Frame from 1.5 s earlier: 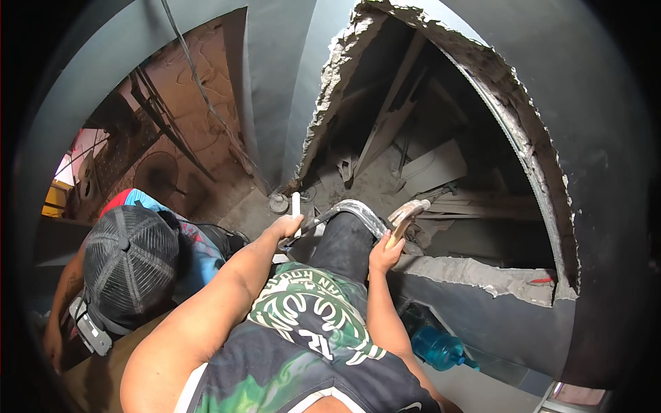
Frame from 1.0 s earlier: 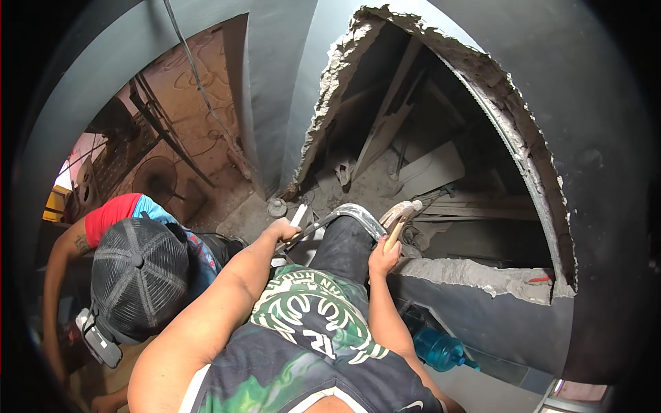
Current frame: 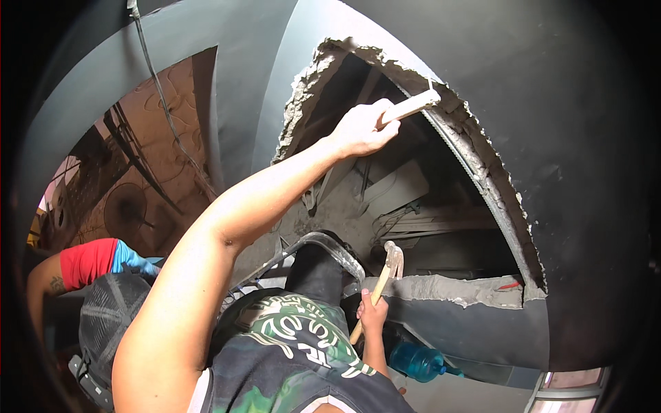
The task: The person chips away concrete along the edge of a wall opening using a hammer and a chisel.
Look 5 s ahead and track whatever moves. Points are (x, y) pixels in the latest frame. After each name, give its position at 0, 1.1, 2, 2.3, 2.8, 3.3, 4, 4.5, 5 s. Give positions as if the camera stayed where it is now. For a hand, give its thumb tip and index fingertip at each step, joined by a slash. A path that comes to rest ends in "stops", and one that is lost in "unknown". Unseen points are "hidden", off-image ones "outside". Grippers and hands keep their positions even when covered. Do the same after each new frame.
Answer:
claw hammer with wooden handle: (382, 283) (428, 163) (431, 165) (431, 156) (425, 160) (432, 215) (426, 176) (425, 210) (418, 216)
right hand: (366, 285)/(366, 295) (417, 177)/(421, 177) (408, 175)/(414, 178) (413, 171)/(415, 181) (411, 166)/(411, 167) (413, 175)/(412, 182) (407, 167)/(406, 178) (404, 178)/(402, 184) (401, 166)/(400, 171)

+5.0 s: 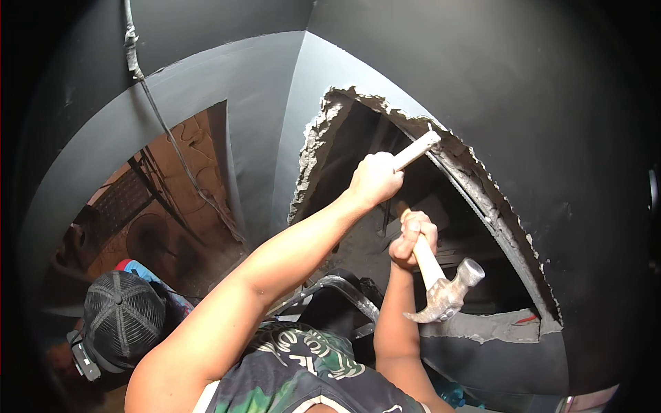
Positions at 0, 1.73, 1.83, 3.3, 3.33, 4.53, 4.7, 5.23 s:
claw hammer with wooden handle: (429, 264) (420, 250) (436, 271) (442, 256) (443, 259) (414, 255) (417, 262) (435, 258)
chisel with pale stick handle and nail tip: (414, 151) (410, 145) (414, 146) (403, 152) (403, 154) (394, 148) (401, 169) (401, 160)
left hand: (399, 169)/(390, 167) (395, 167)/(383, 160) (400, 168)/(385, 163) (389, 170)/(378, 163) (389, 172)/(377, 166) (379, 163)/(371, 159) (388, 181)/(377, 174) (391, 180)/(381, 178)
right hand: (413, 215)/(411, 220) (401, 215)/(396, 222) (420, 226)/(413, 230) (416, 221)/(412, 231) (421, 223)/(416, 233) (401, 215)/(400, 221) (403, 228)/(401, 234) (417, 272)/(421, 264)

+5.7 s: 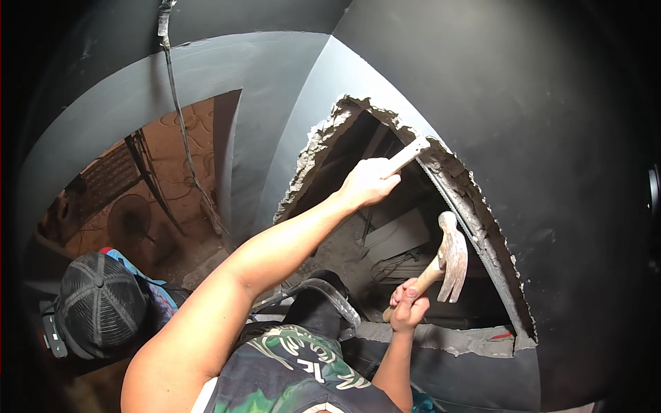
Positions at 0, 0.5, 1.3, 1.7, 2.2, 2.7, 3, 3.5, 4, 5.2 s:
claw hammer with wooden handle: (432, 273) (422, 210) (421, 233) (422, 271) (418, 237) (421, 271) (405, 210) (391, 282) (384, 333) (373, 320)
chisel with pale stick handle and nail tip: (405, 156) (405, 159) (409, 158) (405, 156) (410, 155) (404, 156) (391, 174) (367, 221) (343, 299) (335, 298)
left hand: (398, 176)/(394, 173) (393, 178)/(384, 178) (393, 178)/(385, 179) (388, 176)/(382, 176) (395, 174)/(388, 174) (392, 176)/(380, 176) (387, 185)/(377, 186) (359, 230)/(354, 226) (333, 302)/(332, 294) (317, 302)/(325, 297)
right hand: (412, 286)/(404, 285) (413, 223)/(416, 225) (403, 234)/(409, 247) (396, 248)/(404, 245) (402, 234)/(409, 244) (390, 246)/(402, 245) (397, 221)/(401, 229) (375, 293)/(380, 285) (376, 339)/(368, 347) (368, 331)/(365, 338)

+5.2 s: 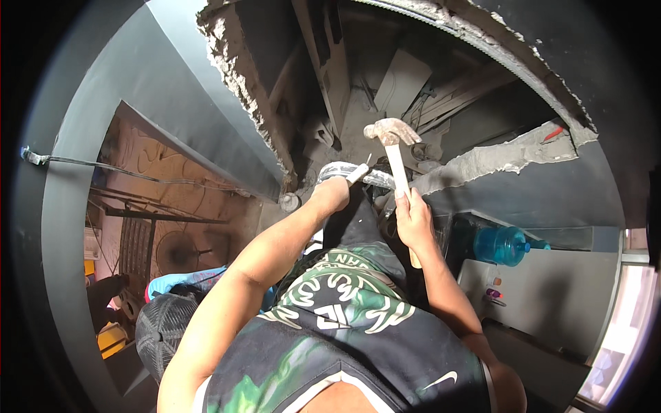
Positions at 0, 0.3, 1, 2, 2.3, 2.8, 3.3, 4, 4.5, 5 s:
claw hammer with wooden handle: (399, 173) (396, 189) (407, 204) (393, 198) (395, 200) (396, 205) (399, 177) (367, 99) (352, 77) (355, 68)
chisel with pale stick handle and nail tip: (356, 174) (361, 174) (356, 174) (354, 173) (357, 171) (345, 170) (287, 17) (268, 11) stops
left hand: (342, 189)/(348, 179) (344, 190)/(345, 187) (343, 191)/(342, 187) (346, 189)/(340, 183) (345, 189)/(339, 181) (331, 184)/(326, 186) (277, 35)/(267, 32) (252, 31)/(245, 24) (247, 28)/(234, 23) (253, 27)/(236, 30)
right hand: (399, 189)/(404, 198) (395, 198)/(399, 208) (399, 217)/(405, 224) (386, 213)/(393, 213) (386, 211)/(393, 212) (383, 214)/(391, 216) (387, 186)/(397, 193) (338, 101)/(348, 113) (324, 86)/(331, 93) (325, 73)/(332, 80)

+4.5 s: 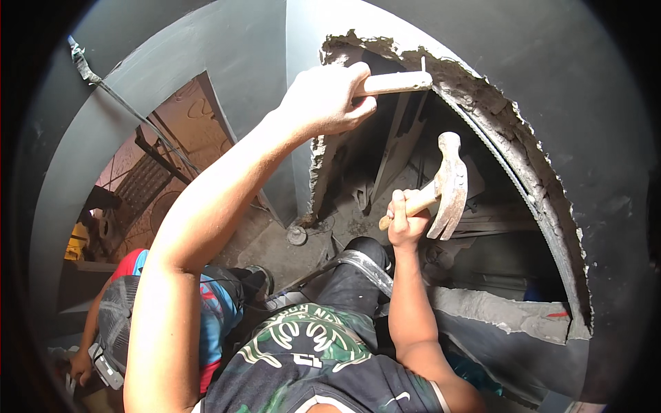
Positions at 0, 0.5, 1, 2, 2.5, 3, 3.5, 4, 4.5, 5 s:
claw hammer with wooden handle: (426, 198) (435, 197) (425, 208) (432, 148) (444, 228) (434, 224) (415, 159) (431, 174) (446, 195) (451, 186)
chisel with pale stick handle and nail tip: (396, 83) (399, 82) (397, 82) (408, 83) (391, 141) (394, 88) (397, 83) (397, 82) (401, 82) (405, 79)
left hand: (369, 94)/(359, 79) (373, 95)/(356, 86) (369, 91)/(355, 88) (372, 93)/(363, 97) (367, 148)/(362, 138) (371, 102)/(355, 91) (371, 101)/(354, 91) (371, 99)/(356, 92) (370, 95)/(359, 94) (370, 93)/(361, 96)
right hand: (397, 191)/(400, 201) (407, 183)/(408, 195) (399, 170)/(403, 175) (409, 152)/(409, 169) (424, 197)/(422, 212) (418, 190)/(413, 208) (395, 155)/(396, 165) (404, 161)/(402, 173) (413, 172)/(412, 182) (416, 171)/(414, 183)

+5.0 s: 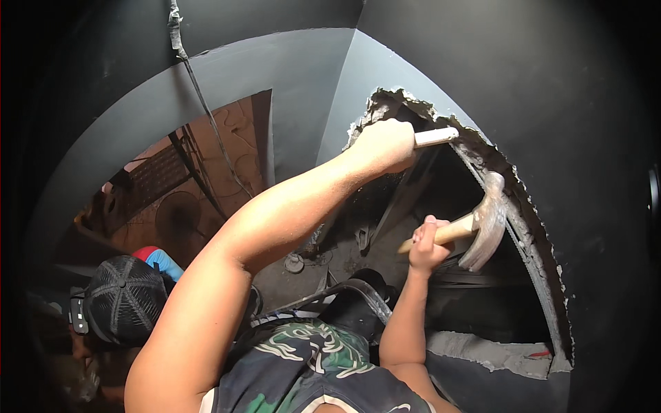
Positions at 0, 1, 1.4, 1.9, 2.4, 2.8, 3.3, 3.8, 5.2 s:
claw hammer with wooden handle: (456, 229) (463, 274) (432, 205) (427, 197) (433, 202) (433, 198) (434, 200) (444, 210) (466, 251)
chisel with pale stick handle and nail tip: (434, 137) (420, 139) (431, 141) (423, 135) (425, 138) (431, 132) stops
right hand: (429, 214)/(427, 223) (444, 235)/(441, 247) (409, 194)/(408, 202) (406, 197)/(404, 205) (414, 196)/(413, 202) (411, 193)/(409, 200) (412, 199)/(409, 208) (416, 198)/(412, 208) (439, 210)/(432, 223)

